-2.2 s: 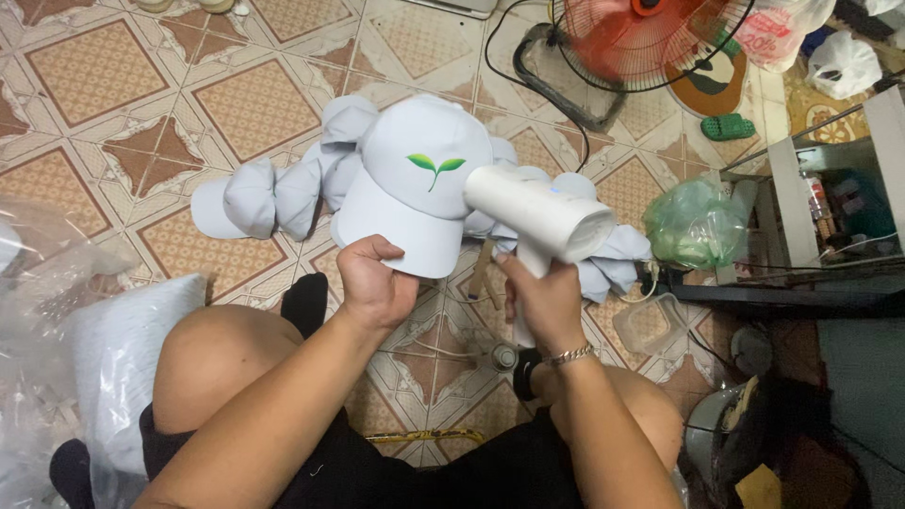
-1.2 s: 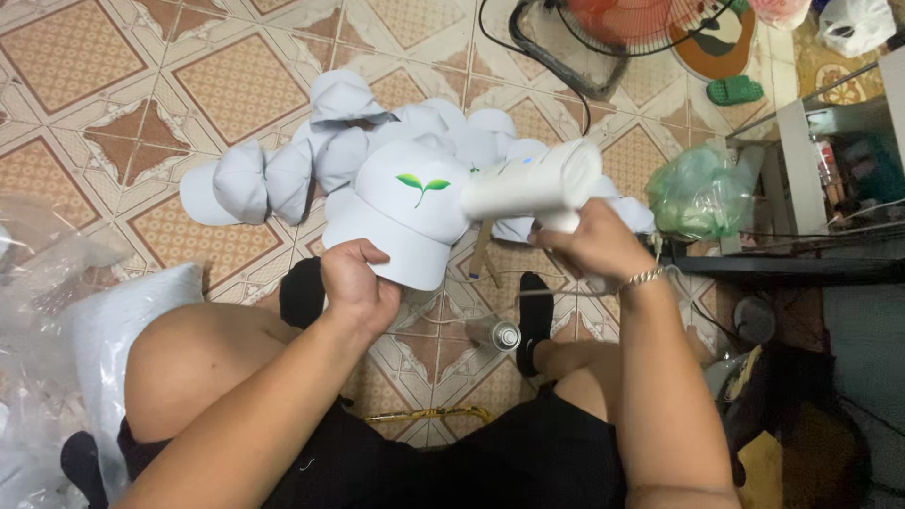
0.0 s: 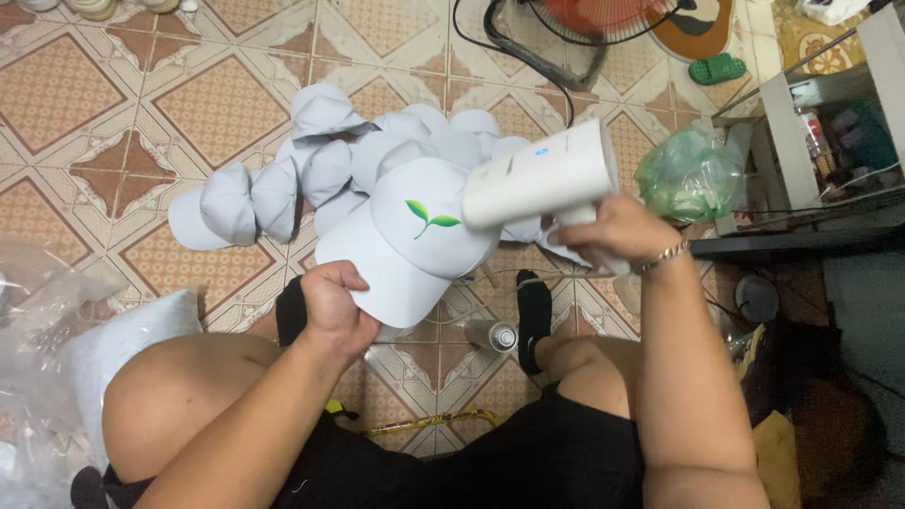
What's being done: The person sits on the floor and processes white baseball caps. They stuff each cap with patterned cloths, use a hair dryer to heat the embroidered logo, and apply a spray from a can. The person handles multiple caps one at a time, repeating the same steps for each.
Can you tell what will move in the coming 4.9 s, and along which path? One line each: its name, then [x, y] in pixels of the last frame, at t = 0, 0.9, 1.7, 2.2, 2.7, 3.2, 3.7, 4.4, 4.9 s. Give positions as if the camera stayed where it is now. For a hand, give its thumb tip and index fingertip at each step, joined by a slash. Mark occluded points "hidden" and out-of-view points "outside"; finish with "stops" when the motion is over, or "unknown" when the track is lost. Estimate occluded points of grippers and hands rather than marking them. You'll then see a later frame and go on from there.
white cap with green sprout logo: [410, 238] [398, 225] [382, 202] [448, 184] [438, 186] [399, 177] [390, 193] [431, 186] [485, 209]
white handheld dryer: [542, 177] [537, 191] [546, 181] [581, 166] [603, 160] [500, 219] [511, 192] [617, 180] [628, 215]
watermelon plush and patterned cloth bundle: hidden hidden hidden hidden hidden [335, 172] [332, 181] [390, 58] [476, 103]
left hand: [359, 273]/[386, 242] [354, 275]/[372, 237] [349, 263]/[358, 215] [385, 233]/[419, 197] [391, 195]/[425, 191] [384, 196]/[403, 209] [377, 202]/[387, 233] [399, 245]/[402, 271] [425, 292]/[423, 231]
right hand: [564, 238]/[560, 222] [544, 255]/[546, 204] [542, 228]/[559, 210] [529, 184]/[529, 189] [556, 198]/[555, 184] [482, 261]/[496, 223] [481, 251]/[492, 247] [566, 212]/[567, 215] [555, 239]/[561, 236]

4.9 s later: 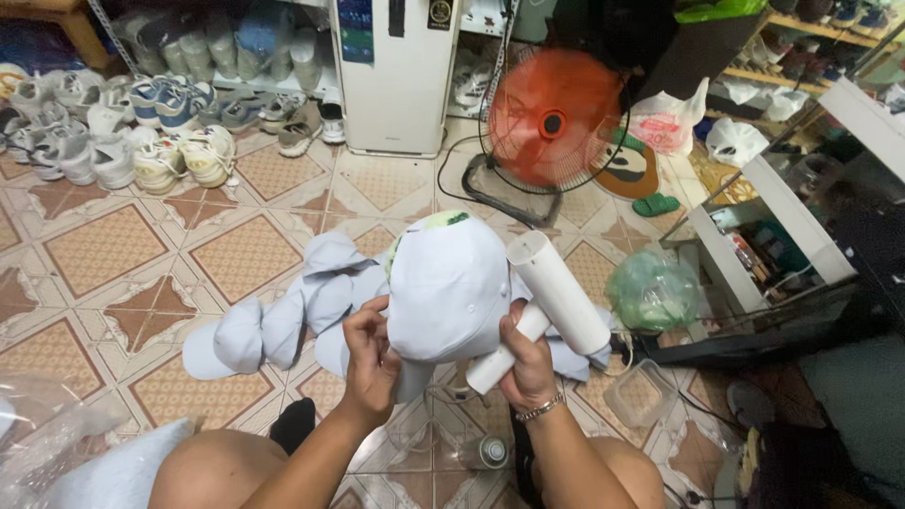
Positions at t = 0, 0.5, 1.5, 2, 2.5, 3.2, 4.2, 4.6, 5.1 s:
white cap with green sprout logo: [445, 297] [407, 320] [385, 315] [390, 315] [392, 317] [396, 321] [416, 318] [423, 347] [391, 330]
white handheld dryer: [557, 296] [514, 297] [470, 326] [481, 309] [477, 318] [494, 315] [538, 285] [545, 284] [526, 294]
watermelon plush and patterned cloth bundle: [431, 225] [379, 263] [359, 280] [365, 279] [375, 277] [387, 275] [376, 256] [367, 321] [359, 289]
left hand: [397, 354]/[399, 316] [366, 311]/[381, 314] [372, 314]/[378, 333] [371, 317]/[379, 333] [370, 318]/[374, 335] [364, 317]/[375, 332] [333, 316]/[360, 300] [320, 311]/[373, 287] [374, 317]/[358, 284]
right hand: [505, 320]/[511, 319] [484, 334]/[489, 321] [462, 369]/[467, 339] [471, 359]/[479, 337] [473, 358]/[480, 341] [487, 354]/[493, 351] [506, 313]/[496, 306] [496, 342]/[510, 324] [496, 329]/[499, 327]

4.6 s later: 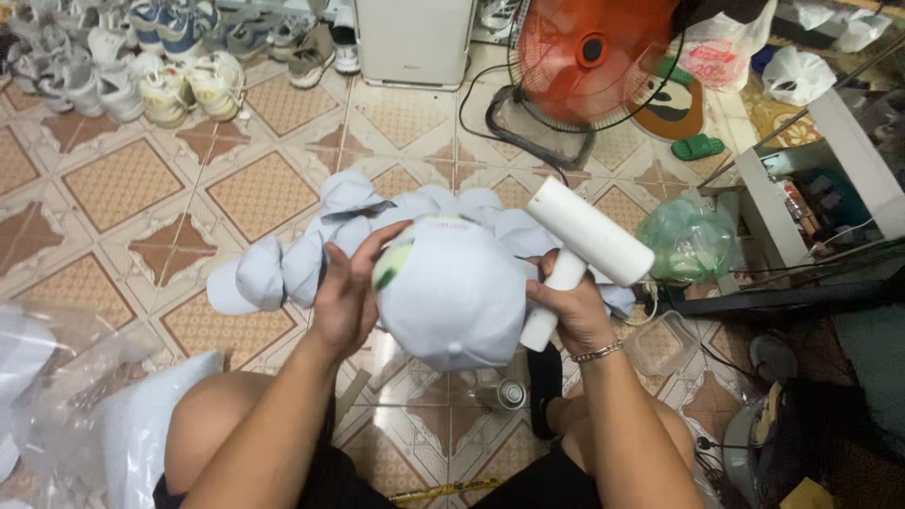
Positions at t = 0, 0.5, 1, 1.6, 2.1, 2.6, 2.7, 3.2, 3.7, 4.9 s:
white cap with green sprout logo: [451, 294] [419, 275] [399, 263] [409, 269] [418, 290] [406, 298] [404, 296] [400, 289] [392, 273] [386, 259]
white handheld dryer: [588, 233] [563, 243] [493, 282] [523, 266] [527, 290] [515, 279] [515, 288] [500, 288] [493, 286] [459, 316]
watermelon plush and patterned cloth bundle: [393, 263] [386, 230] [358, 227] [372, 233] [396, 257] [388, 249] [386, 248] [371, 247] [352, 247] [329, 270]
left hand: [344, 251]/[400, 228] [402, 260]/[385, 224] [376, 243]/[357, 223] [380, 264]/[363, 234] [400, 299]/[388, 253] [393, 283]/[378, 243] [392, 280]/[377, 242] [382, 266]/[368, 240] [376, 253]/[356, 242] [338, 258]/[325, 259]
right hand: [528, 293]/[545, 274] [529, 279]/[531, 277] [492, 326]/[495, 297] [509, 311]/[510, 293] [523, 329]/[524, 315] [514, 325]/[519, 314] [513, 322]/[521, 325] [502, 334]/[508, 316] [493, 329]/[491, 302] [478, 339]/[472, 299]

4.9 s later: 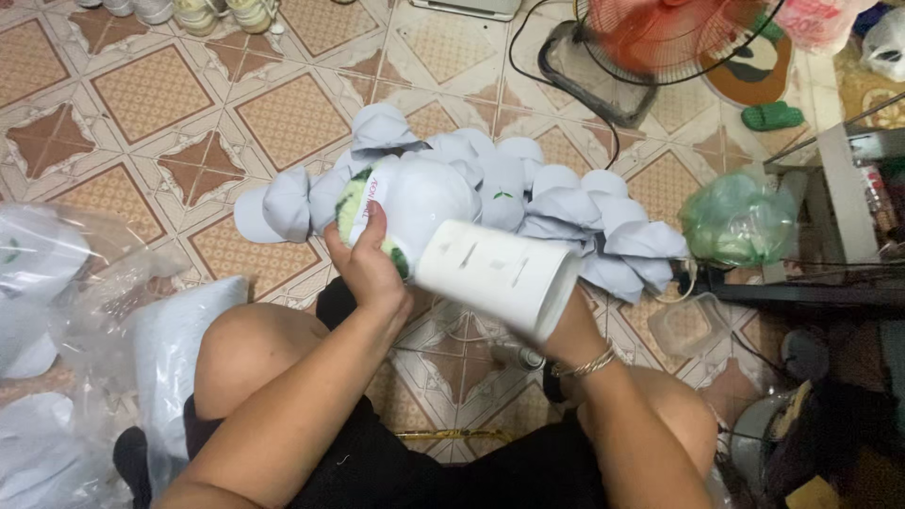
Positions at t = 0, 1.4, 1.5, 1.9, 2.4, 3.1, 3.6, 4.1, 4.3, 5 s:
white cap with green sprout logo: [421, 209] [421, 185] [422, 182] [427, 180] [394, 159] [398, 159] [433, 171] [546, 207] [541, 213] [517, 231]
white handheld dryer: [498, 277] [536, 244] [508, 272] [516, 275] [568, 225] [399, 351] [405, 386] stops
watermelon plush and patterned cloth bundle: [362, 215] [385, 243] [385, 245] [384, 253] [351, 243] [336, 236] [353, 248] [501, 269] stops
left hand: [372, 203]/[358, 202] [349, 213]/[382, 197] [349, 212]/[386, 196] [352, 214]/[389, 193] [309, 203]/[346, 174] [306, 199]/[354, 169] [327, 191]/[383, 166] [470, 325]/[530, 295] [501, 349]/[527, 263] [506, 265]/[490, 261]
right hand: [511, 302]/[509, 260] [502, 293]/[506, 272] [496, 298]/[499, 278] [502, 295]/[506, 278] [527, 251]/[543, 229] [427, 372]/[424, 343] [430, 304]/[425, 294] [589, 210]/[573, 215] [581, 227]/[574, 220] [552, 235]/[554, 235]

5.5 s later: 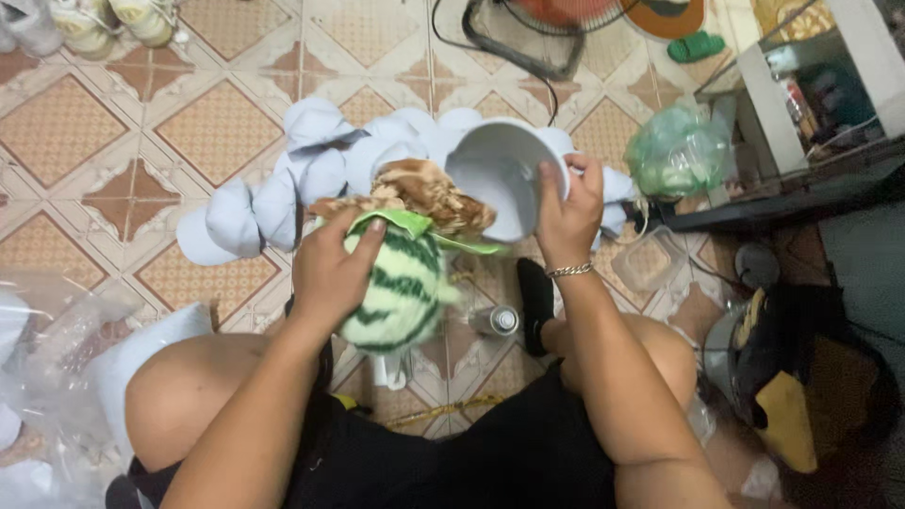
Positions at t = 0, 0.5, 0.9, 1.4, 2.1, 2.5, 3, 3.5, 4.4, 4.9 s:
white cap with green sprout logo: [505, 180] [394, 172] [327, 140] [295, 121] [310, 140] [301, 143] [306, 149] [327, 148] [340, 159] [357, 171]
watermelon plush and patterned cloth bundle: [396, 266] [349, 305] stops
silver spray can: [493, 321] [483, 315] [478, 312] [466, 241] [490, 253] [578, 203] [558, 181] [495, 214] [492, 227] [459, 236]
left hand: [377, 228]/[366, 220] [386, 232]/[397, 180] [337, 212]/[327, 144] [346, 202]/[329, 148] [325, 210]/[314, 140] [309, 213]/[289, 133] [313, 216]/[292, 135] [338, 213]/[325, 144] [327, 224]/[325, 149] [365, 243]/[376, 185]
right hand: [544, 166]/[547, 164] [428, 296]/[436, 235] [484, 331]/[481, 295] [503, 242]/[507, 166] [521, 186]/[538, 120] [660, 128]/[606, 111] [567, 135]/[622, 110] [462, 196]/[492, 133] [455, 212]/[474, 157] [443, 221]/[454, 158]

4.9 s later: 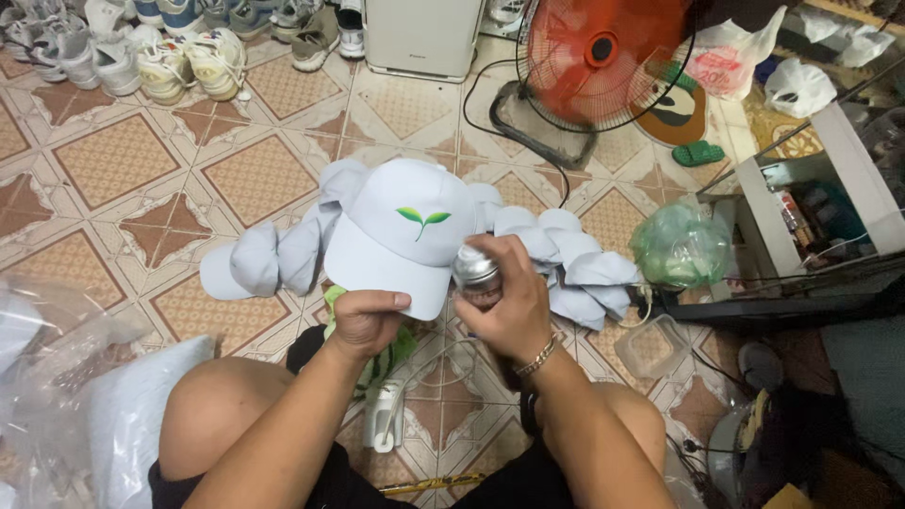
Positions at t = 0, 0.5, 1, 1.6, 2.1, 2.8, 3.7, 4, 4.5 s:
white cap with green sprout logo: [399, 236] [409, 225] [421, 232] [406, 225] [297, 220] [389, 245] [377, 225] [369, 221] [378, 217]
silver spray can: [485, 294] [533, 286] [485, 287] [484, 277] [489, 366] hidden [493, 392] stops
left hand: [399, 298]/[412, 249] [420, 312]/[425, 287] [436, 329]/[428, 304] [426, 317]/[418, 301] [336, 269]/[321, 239] [436, 348]/[427, 262] [390, 263]/[396, 264] [382, 260]/[388, 265] [391, 266]/[393, 270]
right hand: [469, 284]/[484, 230] [493, 265]/[520, 217] [468, 282]/[483, 230] [477, 288]/[485, 238] [481, 381]/[493, 348] [471, 329]/[458, 327] [500, 284]/[497, 291] [475, 321]/[487, 325] [487, 302]/[495, 301]

